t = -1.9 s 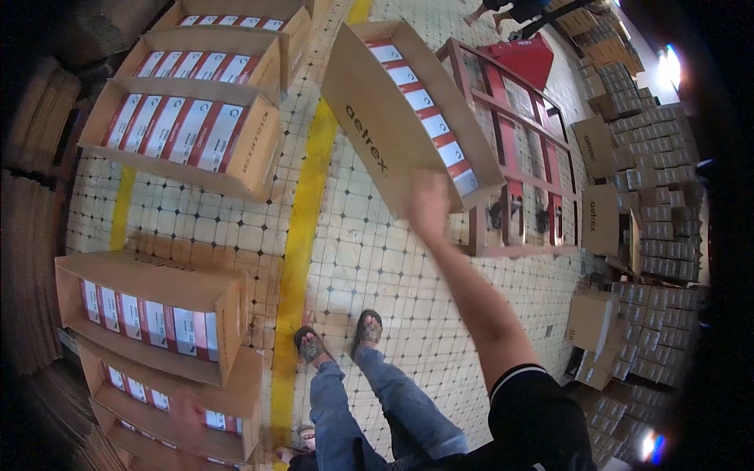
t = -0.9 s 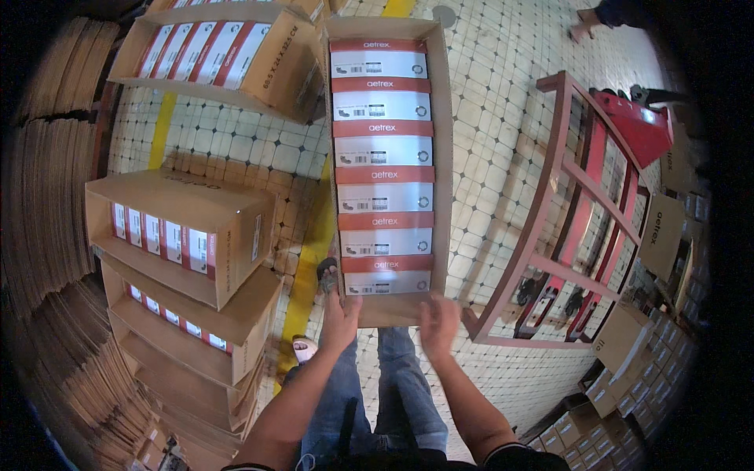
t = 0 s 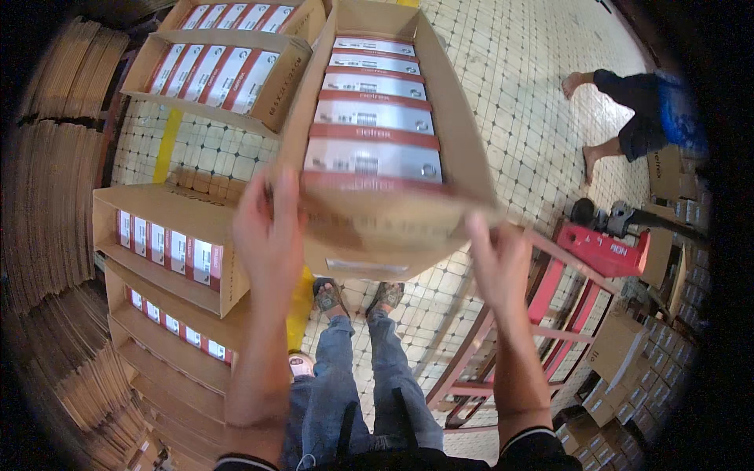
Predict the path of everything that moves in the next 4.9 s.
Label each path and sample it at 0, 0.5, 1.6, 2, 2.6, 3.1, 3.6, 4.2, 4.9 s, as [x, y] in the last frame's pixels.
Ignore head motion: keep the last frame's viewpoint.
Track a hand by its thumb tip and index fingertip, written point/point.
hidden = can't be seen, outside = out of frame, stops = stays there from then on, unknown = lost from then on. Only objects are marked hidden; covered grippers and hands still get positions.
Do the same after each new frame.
open cardboard carton of shoe boxes: [377, 130] [371, 105] [373, 105] [376, 104] [387, 156] [397, 222] [401, 226] [396, 212] [395, 201]
left hand: [284, 176]/[293, 174] outside outside outside [301, 218]/[290, 195] [364, 252]/[345, 236] [357, 210]/[348, 212] [347, 216]/[336, 217] [348, 217]/[338, 221]
right hand: [470, 215]/[473, 221] outside outside outside/[495, 5] [460, 219]/[481, 190] [450, 286]/[478, 274] [459, 272]/[460, 267] [455, 277]/[457, 271] [454, 278]/[457, 270]

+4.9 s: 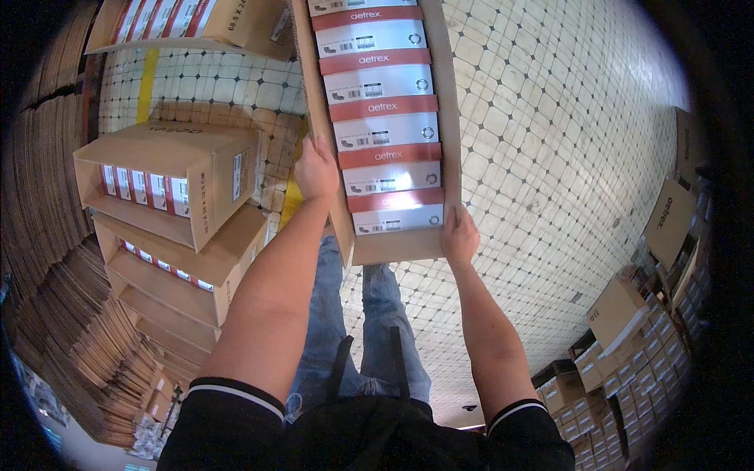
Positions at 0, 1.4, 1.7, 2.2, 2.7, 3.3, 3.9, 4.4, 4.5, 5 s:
open cardboard carton of shoe boxes: [382, 118] [383, 102] [385, 105] [382, 105] [379, 103] [419, 208] [318, 168] [293, 136] [292, 137] [214, 87]
left hand: [322, 138]/[313, 141] [333, 146]/[323, 151] [338, 153]/[325, 146] [323, 66]/[313, 78] [316, 62]/[305, 72] [334, 221]/[338, 234] [237, 213]/[249, 220] [225, 178]/[240, 189] [220, 172]/[236, 185] [135, 146]/[150, 152]
right hand: [451, 212]/[456, 202] [451, 218]/[455, 215] [452, 234]/[456, 238] [452, 242]/[450, 249] [449, 238]/[450, 239] [592, 289]/[592, 285] [581, 267]/[590, 269] [587, 231]/[590, 225] [579, 233]/[582, 227] [359, 21]/[392, 28]

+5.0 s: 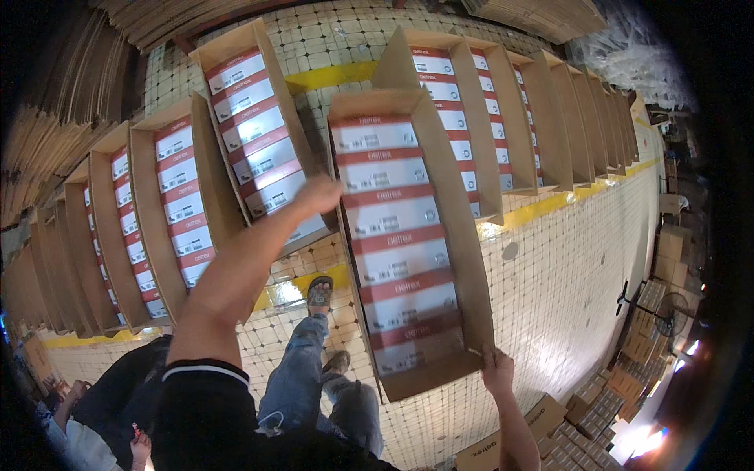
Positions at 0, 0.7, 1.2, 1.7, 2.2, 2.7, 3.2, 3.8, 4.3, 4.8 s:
open cardboard carton of shoe boxes: [403, 241] [364, 144] [364, 144] [363, 145] [340, 155] [341, 166] stops
open cardboard carton of shoe boxes: [259, 135] [262, 150] [254, 170] [263, 170] stops
open cardboard carton of shoe boxes: [442, 106] [442, 106] [442, 106] [442, 106] [442, 106] [442, 106] [447, 136] [451, 139] stops
left hand: [339, 187]/[331, 198] [290, 260]/[291, 254] [282, 294]/[275, 293] [329, 143]/[312, 152] [297, 171]/[289, 180] [395, 293]/[393, 303] [414, 274]/[410, 278] [433, 211]/[425, 213] [434, 214]/[423, 213] [434, 217]/[421, 215]
right hand: [485, 351]/[485, 357] [385, 254]/[387, 254] [390, 301]/[389, 295] [423, 200]/[430, 185] [399, 198]/[401, 193] [468, 240]/[470, 227] [482, 214]/[488, 206] [480, 211]/[477, 214] stops

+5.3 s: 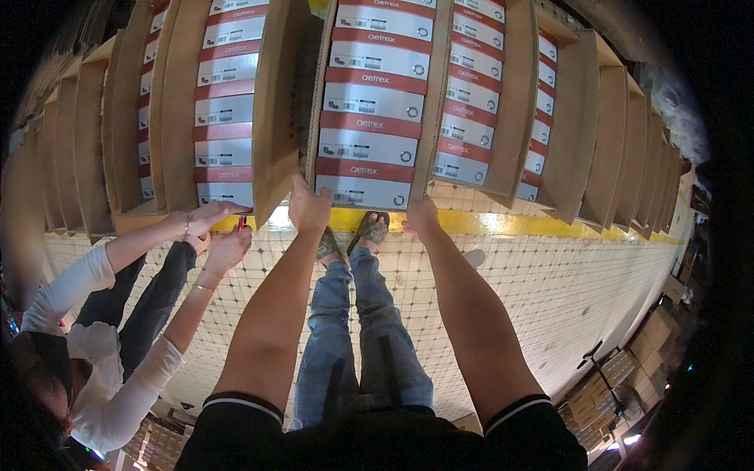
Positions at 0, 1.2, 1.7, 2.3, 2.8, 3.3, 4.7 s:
open cardboard carton of shoe boxes: [372, 100] [388, 26] [384, 25] [373, 107] [368, 124] [371, 119] [373, 101]

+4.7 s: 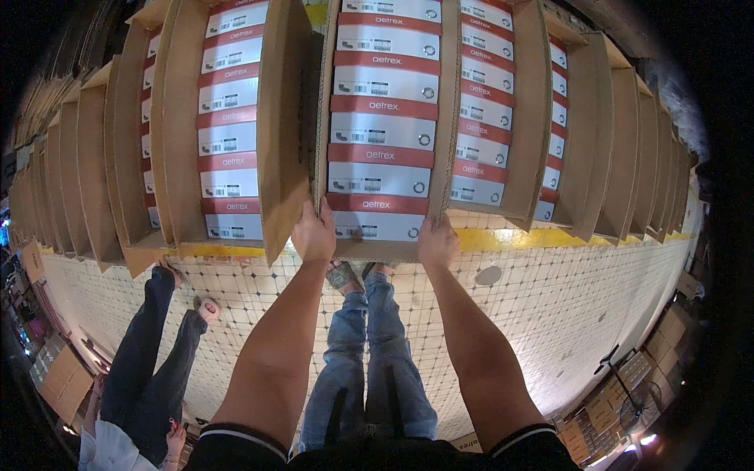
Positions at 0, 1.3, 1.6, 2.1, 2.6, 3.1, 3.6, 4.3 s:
open cardboard carton of shoe boxes: [383, 124] [387, 99] [385, 98] [384, 104] [346, 135] [330, 117] stops
open cardboard carton of shoe boxes: [488, 108] [488, 108] [488, 108] [488, 108] [488, 108] [488, 108] [477, 90] [490, 46]
left hand: [326, 200]/[316, 204] [324, 206]/[316, 206] [326, 208]/[315, 205] [327, 189]/[315, 192] [275, 190]/[263, 199] [366, 321]/[364, 319] [430, 215]/[420, 212] outside
right hand: [430, 217]/[437, 217] [427, 223]/[432, 224] [428, 222]/[433, 221] [430, 217]/[434, 216] [393, 239]/[404, 226] [464, 285]/[469, 274] [497, 224]/[503, 205] [625, 22]/[608, 23]

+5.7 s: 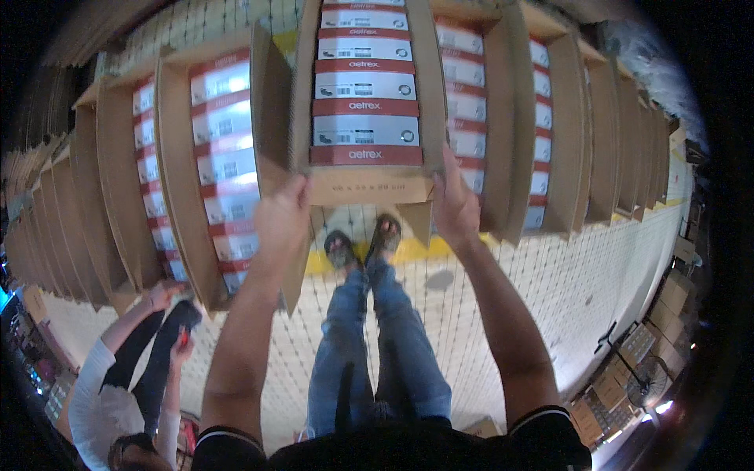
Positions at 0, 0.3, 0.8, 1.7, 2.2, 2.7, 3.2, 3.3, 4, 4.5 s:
open cardboard carton of shoe boxes: [365, 94] [364, 151] [366, 154] [365, 138] [365, 137] [365, 122] [366, 112] [366, 109] [366, 101] [367, 99]
left hand: [310, 174]/[301, 178] [325, 253]/[318, 252] [321, 225]/[309, 221] [315, 143]/[306, 147] [316, 145]/[309, 152] [316, 147]/[309, 153] [317, 151]/[308, 153] [316, 151]/[308, 154] [318, 159]/[310, 162] [318, 159]/[309, 161]
right hand: [437, 169]/[443, 140] [400, 249]/[397, 228] [418, 211]/[426, 192] [419, 146]/[430, 139] [418, 149]/[427, 150] [418, 151]/[428, 150] [418, 153]/[428, 151] [418, 154]/[427, 153] [417, 157]/[425, 158] [415, 158]/[423, 159]

